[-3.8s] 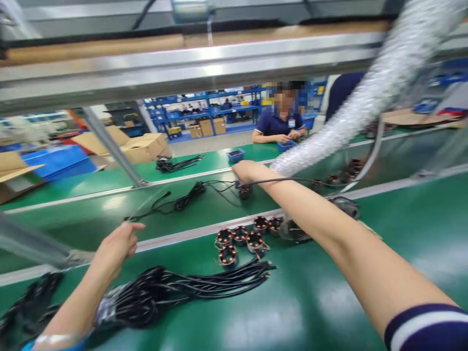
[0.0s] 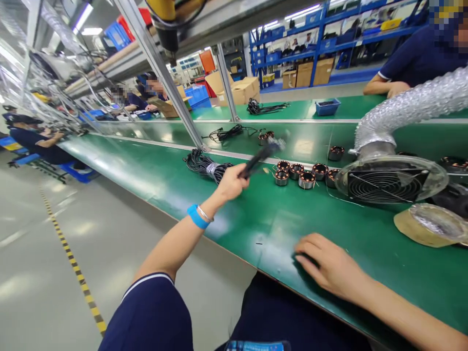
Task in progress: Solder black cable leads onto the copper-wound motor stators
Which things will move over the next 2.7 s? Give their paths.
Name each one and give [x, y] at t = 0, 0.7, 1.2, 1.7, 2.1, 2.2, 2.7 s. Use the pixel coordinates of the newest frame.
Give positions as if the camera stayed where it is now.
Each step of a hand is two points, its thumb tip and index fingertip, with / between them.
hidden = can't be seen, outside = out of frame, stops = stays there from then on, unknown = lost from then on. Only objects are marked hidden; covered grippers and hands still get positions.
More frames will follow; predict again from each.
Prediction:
bundle of black cables: [219, 173] [179, 152] [212, 175] [187, 232] [183, 242] [184, 242] [194, 233]
clear plastic wrap: [212, 170] [195, 181] [232, 211] [206, 256] [206, 266] [207, 266] [216, 259]
left hand: [246, 184]/[246, 184] [80, 28]/[76, 49] outside [73, 187]/[91, 194] [59, 206]/[73, 210] [49, 209]/[67, 209] outside/[54, 184]
right hand: [300, 255]/[298, 254] [373, 231]/[365, 230] [222, 231]/[225, 191] [218, 248]/[218, 231] [221, 237]/[223, 243] [220, 236]/[220, 240] [222, 227]/[220, 234]

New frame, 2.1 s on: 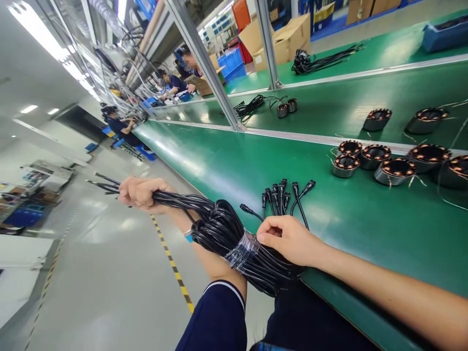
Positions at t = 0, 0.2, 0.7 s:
left hand: [113, 195]/[128, 196] [107, 197]/[122, 196] [62, 184]/[105, 176]

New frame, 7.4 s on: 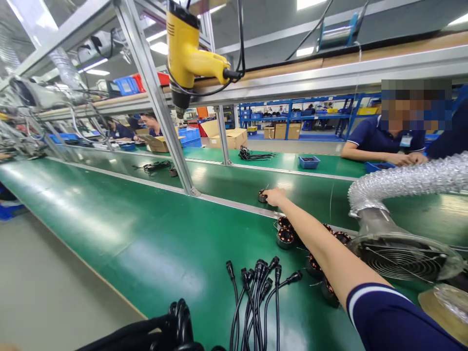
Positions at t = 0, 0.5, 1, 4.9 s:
copper-wound motor stator: [263, 197] [315, 279] hidden hidden
right hand: [266, 202]/[267, 196] [333, 271]/[318, 276] outside outside

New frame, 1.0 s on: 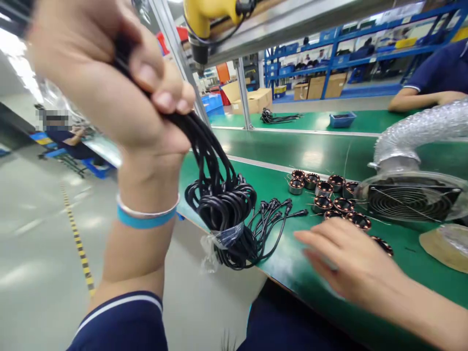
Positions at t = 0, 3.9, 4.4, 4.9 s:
right hand: [310, 250]/[295, 240] [328, 228]/[321, 235] [316, 237]/[298, 226] [301, 244]/[287, 233]

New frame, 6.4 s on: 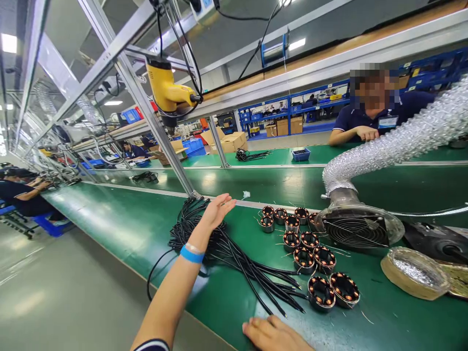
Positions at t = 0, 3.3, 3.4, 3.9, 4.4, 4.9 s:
copper-wound motor stator: [344, 290] [344, 290] [344, 290] [366, 305] [357, 323] [361, 332]
right hand: [244, 348]/[242, 332] outside [402, 331]/[376, 320] [387, 324]/[358, 287] outside/[352, 314] outside/[364, 329]

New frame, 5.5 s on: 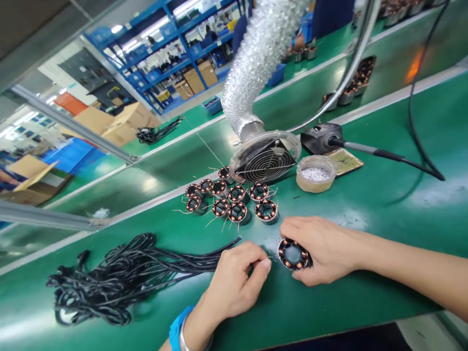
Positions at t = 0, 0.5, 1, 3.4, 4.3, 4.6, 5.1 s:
soldering iron: [358, 147] [358, 147] [358, 147] hidden hidden [317, 241] [331, 239]
solder wire: [212, 153] [212, 153] [212, 153] [166, 198] [151, 235] [164, 229] [198, 226]
copper-wound motor stator: [294, 254] [292, 250] [293, 252] [277, 280] [290, 259] [293, 254] [300, 260]
single black cable lead: hidden hidden hidden hidden [221, 264] [221, 279] [251, 271]
left hand: [268, 260]/[267, 275] [288, 281]/[280, 272] [297, 289]/[295, 297] [213, 260]/[218, 261] [205, 272]/[206, 268] [207, 284]/[206, 288] [232, 274]/[232, 284]

